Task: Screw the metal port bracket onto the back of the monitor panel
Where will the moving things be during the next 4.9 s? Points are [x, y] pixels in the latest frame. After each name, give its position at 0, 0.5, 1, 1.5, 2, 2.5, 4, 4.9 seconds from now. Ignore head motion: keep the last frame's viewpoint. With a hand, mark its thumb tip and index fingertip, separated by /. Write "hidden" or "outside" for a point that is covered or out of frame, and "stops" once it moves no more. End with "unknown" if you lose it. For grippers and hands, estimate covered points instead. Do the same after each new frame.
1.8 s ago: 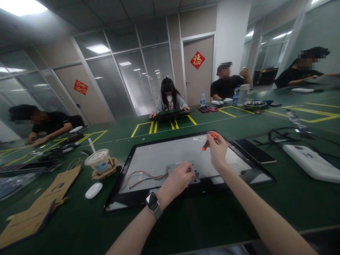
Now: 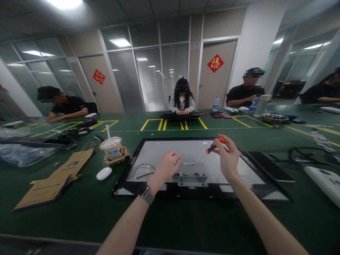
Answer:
orange and black screwdriver: [210, 149] [192, 161] [193, 161] [205, 160] [205, 160] [205, 159] [191, 163] [189, 163]
left hand: [179, 160]/[181, 160] [173, 162]/[174, 157] stops
right hand: [215, 139]/[217, 136] [195, 152]/[195, 145] [195, 151]/[197, 145] [204, 149]/[203, 144] [204, 149]/[203, 144] [204, 149]/[203, 144] [193, 156]/[193, 149] [195, 152]/[191, 148]

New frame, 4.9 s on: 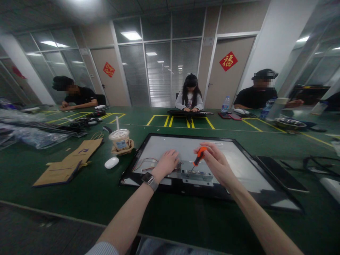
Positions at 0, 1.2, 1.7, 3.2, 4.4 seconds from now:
right hand: [204, 151]/[199, 146] [204, 151]/[198, 148] [205, 150]/[198, 148] [198, 156]/[197, 148] [196, 159]/[196, 144]

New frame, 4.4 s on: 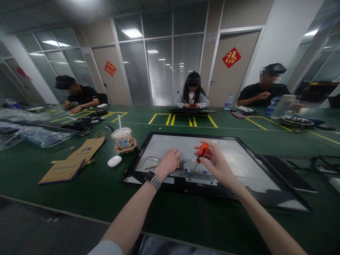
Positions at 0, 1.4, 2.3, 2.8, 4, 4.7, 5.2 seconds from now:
orange and black screwdriver: [199, 158] [199, 157] [208, 154] [183, 145] [186, 156] stops
left hand: [181, 158]/[181, 153] [181, 158]/[181, 152] [185, 150]/[190, 143] [182, 139]/[175, 134] [190, 152]/[184, 142] [192, 153]/[188, 146] [188, 150]/[187, 146]
right hand: [199, 158]/[199, 142] [198, 156]/[200, 141] [203, 153]/[202, 150] [205, 144]/[201, 145] [215, 155]/[212, 150] stops

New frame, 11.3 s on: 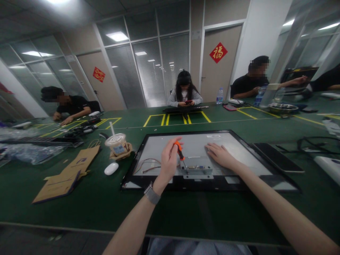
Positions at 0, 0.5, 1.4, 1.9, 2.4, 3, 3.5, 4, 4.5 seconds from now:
left hand: [176, 144]/[181, 138] [175, 145]/[182, 140] [178, 146]/[183, 142] [178, 146]/[183, 142] [178, 146]/[181, 142] [183, 149]/[183, 144] [179, 148]/[181, 140] [178, 148]/[182, 141] [184, 143]/[187, 140]

